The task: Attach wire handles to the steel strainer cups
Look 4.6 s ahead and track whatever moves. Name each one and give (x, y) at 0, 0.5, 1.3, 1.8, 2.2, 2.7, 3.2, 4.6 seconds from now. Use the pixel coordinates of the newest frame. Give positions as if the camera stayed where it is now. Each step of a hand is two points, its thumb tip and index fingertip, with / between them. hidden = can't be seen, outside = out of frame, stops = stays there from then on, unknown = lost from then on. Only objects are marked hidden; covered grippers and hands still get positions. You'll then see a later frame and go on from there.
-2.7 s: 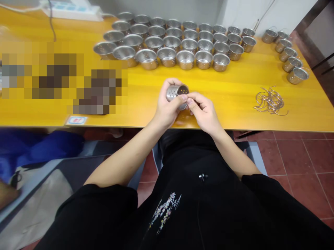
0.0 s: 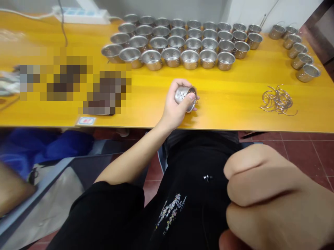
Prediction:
left hand: (194, 97)/(188, 88) (195, 98)/(187, 89) (195, 99)/(191, 91) (194, 99)/(189, 90) (194, 98)/(189, 91) (196, 97)/(188, 90) (201, 99)/(192, 91) (202, 100)/(193, 91)

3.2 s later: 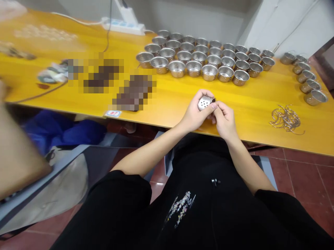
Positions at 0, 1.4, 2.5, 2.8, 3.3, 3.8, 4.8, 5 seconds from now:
left hand: (219, 107)/(210, 99) (220, 108)/(211, 99) (216, 112)/(208, 95) (215, 114)/(209, 90) (215, 112)/(209, 91) (215, 113)/(210, 93) (214, 113)/(209, 96) (214, 112)/(209, 97)
right hand: (211, 100)/(212, 117) (212, 101)/(212, 116) (219, 100)/(214, 115) (220, 100)/(214, 113) (215, 101)/(214, 117) stops

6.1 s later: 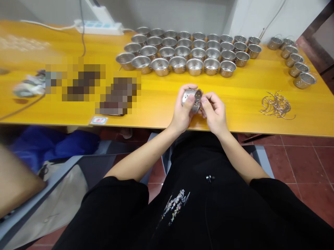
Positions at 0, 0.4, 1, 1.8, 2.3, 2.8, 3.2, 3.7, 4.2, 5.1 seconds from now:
perforated steel strainer cup: (192, 100) (192, 100) (193, 101) (192, 97) (194, 99) (195, 99) (197, 104) (200, 106) (196, 101) (195, 102)
curved wire handle: (200, 98) (197, 97) (199, 102) (191, 100) (193, 102) (194, 103) (201, 101) (205, 102) (196, 100) (194, 101)
left hand: (190, 96)/(195, 89) (186, 89)/(194, 89) (187, 90)/(195, 91) (181, 88)/(192, 89) (188, 90)/(195, 90) (188, 91)/(196, 90) (191, 91)/(199, 93) (199, 101)/(206, 97) (189, 93)/(197, 91) (188, 93)/(195, 91)
right hand: (200, 96)/(201, 105) (199, 96)/(199, 102) (201, 98)/(202, 109) (189, 106)/(192, 108) (187, 110)/(192, 111) (190, 111)/(195, 112) (201, 103)/(205, 100) (197, 100)/(206, 96) (198, 105)/(190, 107) (198, 112)/(194, 116)

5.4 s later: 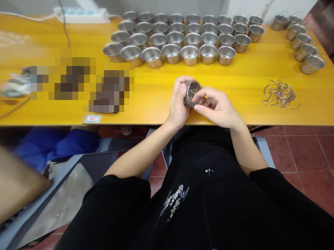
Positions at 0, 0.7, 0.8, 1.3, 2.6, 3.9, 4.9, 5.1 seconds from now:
perforated steel strainer cup: (192, 93) (193, 96) (193, 96) (194, 94) (268, 54) (267, 57) (267, 55) (267, 54)
curved wire handle: (192, 92) (199, 96) (199, 96) (200, 89) (272, 48) (270, 52) stops
left hand: (178, 83)/(191, 82) (187, 90)/(195, 85) (187, 90)/(195, 85) (184, 85)/(195, 83) (201, 96)/(196, 79) (203, 99)/(198, 84) stops
right hand: (190, 108)/(194, 104) (190, 91)/(207, 105) (192, 90)/(208, 105) (195, 85)/(200, 93) (272, 47)/(269, 44) (273, 53)/(270, 49) (265, 60)/(263, 56) (264, 60)/(262, 56)

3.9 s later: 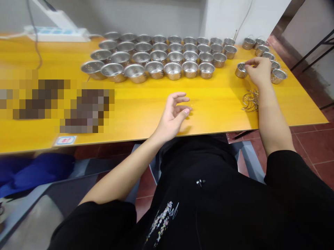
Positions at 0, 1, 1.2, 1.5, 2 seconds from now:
perforated steel strainer cup: (242, 70) (242, 69) (242, 68) (244, 67) (250, 63)
curved wire handle: (244, 66) (242, 66) (243, 65) (244, 64) (250, 60)
right hand: (247, 67)/(244, 64) (242, 73)/(239, 70) (240, 73)/(238, 69) (239, 74)/(238, 68) (238, 79)/(238, 69)

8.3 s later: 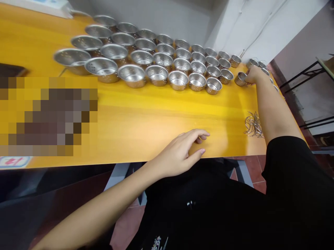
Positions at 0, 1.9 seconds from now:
perforated steel strainer cup: (241, 79) (207, 142)
left hand: (203, 149)/(206, 139) (196, 143)/(195, 116)
right hand: (245, 79)/(243, 80) (267, 102)/(262, 101)

